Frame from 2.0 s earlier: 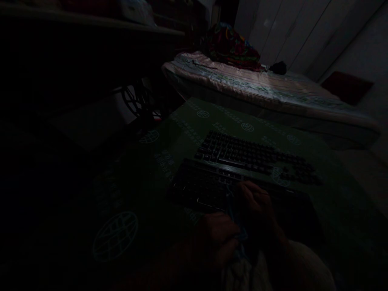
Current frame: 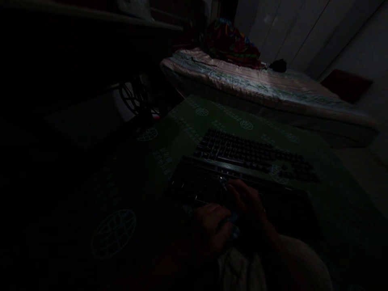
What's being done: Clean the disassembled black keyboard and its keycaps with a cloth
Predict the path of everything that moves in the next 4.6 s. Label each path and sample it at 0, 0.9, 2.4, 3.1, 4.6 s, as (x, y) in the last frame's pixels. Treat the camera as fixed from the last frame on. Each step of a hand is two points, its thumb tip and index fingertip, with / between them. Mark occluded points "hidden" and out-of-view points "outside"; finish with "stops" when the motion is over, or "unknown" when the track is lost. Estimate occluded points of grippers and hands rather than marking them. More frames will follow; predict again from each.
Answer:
blue patterned cleaning cloth: (233, 218) (234, 228) (231, 226) (230, 227) (232, 233)
left hand: (228, 223)/(232, 223) (230, 231)/(232, 235) (227, 227)/(230, 229) (224, 225)/(228, 225) (227, 233)/(228, 237)
right hand: (229, 189)/(224, 190) (229, 188)/(224, 192) (222, 188)/(220, 191) (222, 186)/(220, 190) (224, 189)/(222, 196)

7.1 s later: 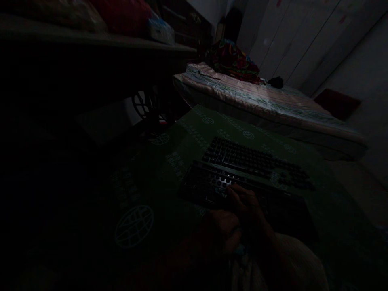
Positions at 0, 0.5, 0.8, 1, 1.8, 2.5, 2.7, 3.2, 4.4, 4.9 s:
blue patterned cleaning cloth: (239, 238) (241, 241) (242, 241) (242, 241) (239, 236) (240, 240) (239, 241) (240, 244) (242, 239) (242, 249)
left hand: (237, 234)/(237, 235) (237, 237)/(235, 242) (239, 237)/(236, 240) (237, 233)/(235, 237) (237, 230)/(236, 234) (236, 234)/(236, 238) (236, 232)/(235, 235) (237, 233)/(237, 234) (240, 240)/(235, 244) (242, 245)/(239, 247)

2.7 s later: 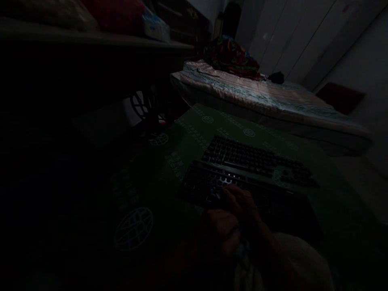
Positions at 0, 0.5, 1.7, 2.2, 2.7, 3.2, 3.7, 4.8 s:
blue patterned cleaning cloth: (241, 242) (242, 246) (244, 240) (244, 251) (243, 255) (241, 255) (244, 251) (242, 251)
left hand: (238, 234)/(237, 236) (239, 234)/(239, 236) (242, 242)/(237, 246) (244, 247)/(241, 249) (241, 241)/(239, 245) (239, 241)/(234, 245) (241, 248)/(237, 250) (241, 245)/(235, 246)
right hand: (224, 193)/(221, 198) (224, 192)/(222, 200) (232, 193)/(231, 200) (228, 198)/(228, 208) (226, 196)/(224, 202) (223, 196)/(223, 204) (227, 196)/(228, 206) (226, 196)/(226, 205)

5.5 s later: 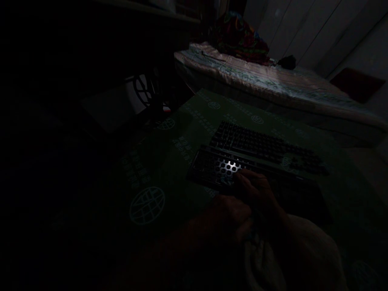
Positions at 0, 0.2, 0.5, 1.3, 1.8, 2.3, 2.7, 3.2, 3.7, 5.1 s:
blue patterned cleaning cloth: (252, 223) (249, 220) (246, 210) (234, 208) (235, 198) (228, 193) (230, 195) (230, 195) (234, 200) (224, 197)
thin metal tool: hidden hidden hidden hidden hidden (254, 193) (248, 186) (249, 184) (245, 176) (235, 211)
left hand: (249, 224)/(243, 226) (249, 219)/(241, 223) (244, 203)/(239, 210) (228, 184)/(227, 188) (225, 173)/(223, 172) (227, 170)/(220, 166) (229, 170)/(223, 166) (226, 173)/(222, 166) (227, 178)/(226, 167) (230, 172)/(226, 170)
right hand: (237, 176)/(240, 186) (248, 171)/(250, 182) (254, 169)/(255, 182) (241, 175)/(241, 183) (256, 170)/(250, 175) (264, 170)/(254, 172) (255, 171)/(249, 172) (260, 170)/(254, 170) (256, 170)/(250, 169) (225, 183)/(216, 172)

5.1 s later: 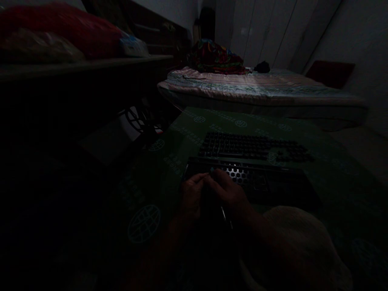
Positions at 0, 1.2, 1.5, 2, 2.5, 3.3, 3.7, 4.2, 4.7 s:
blue patterned cleaning cloth: (212, 202) (219, 211) (235, 215) (250, 216) (251, 217) (251, 218) (250, 217) stops
thin metal tool: (224, 213) (243, 210) hidden hidden hidden hidden hidden hidden hidden
left hand: (213, 178)/(212, 177) (221, 187)/(221, 180) (230, 199)/(234, 181) (241, 218)/(245, 207) (242, 223)/(246, 215) (243, 225)/(248, 218) (242, 223)/(247, 217) (239, 221)/(243, 213) (235, 211)/(238, 205)
right hand: (212, 189)/(203, 180) (216, 188)/(209, 175) (231, 176)/(225, 170) (243, 168)/(246, 168) (241, 171)/(243, 173) (241, 173)/(243, 176) (241, 172)/(242, 174) (243, 171)/(245, 174) (245, 169)/(248, 173)

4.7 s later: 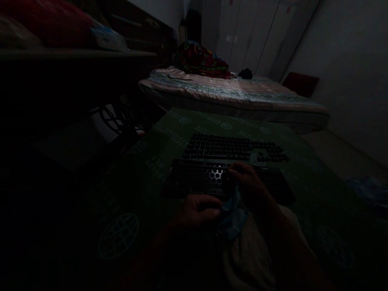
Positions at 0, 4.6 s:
blue patterned cleaning cloth: (232, 216) (220, 214)
right hand: (228, 172)/(231, 175) (215, 170)/(216, 172)

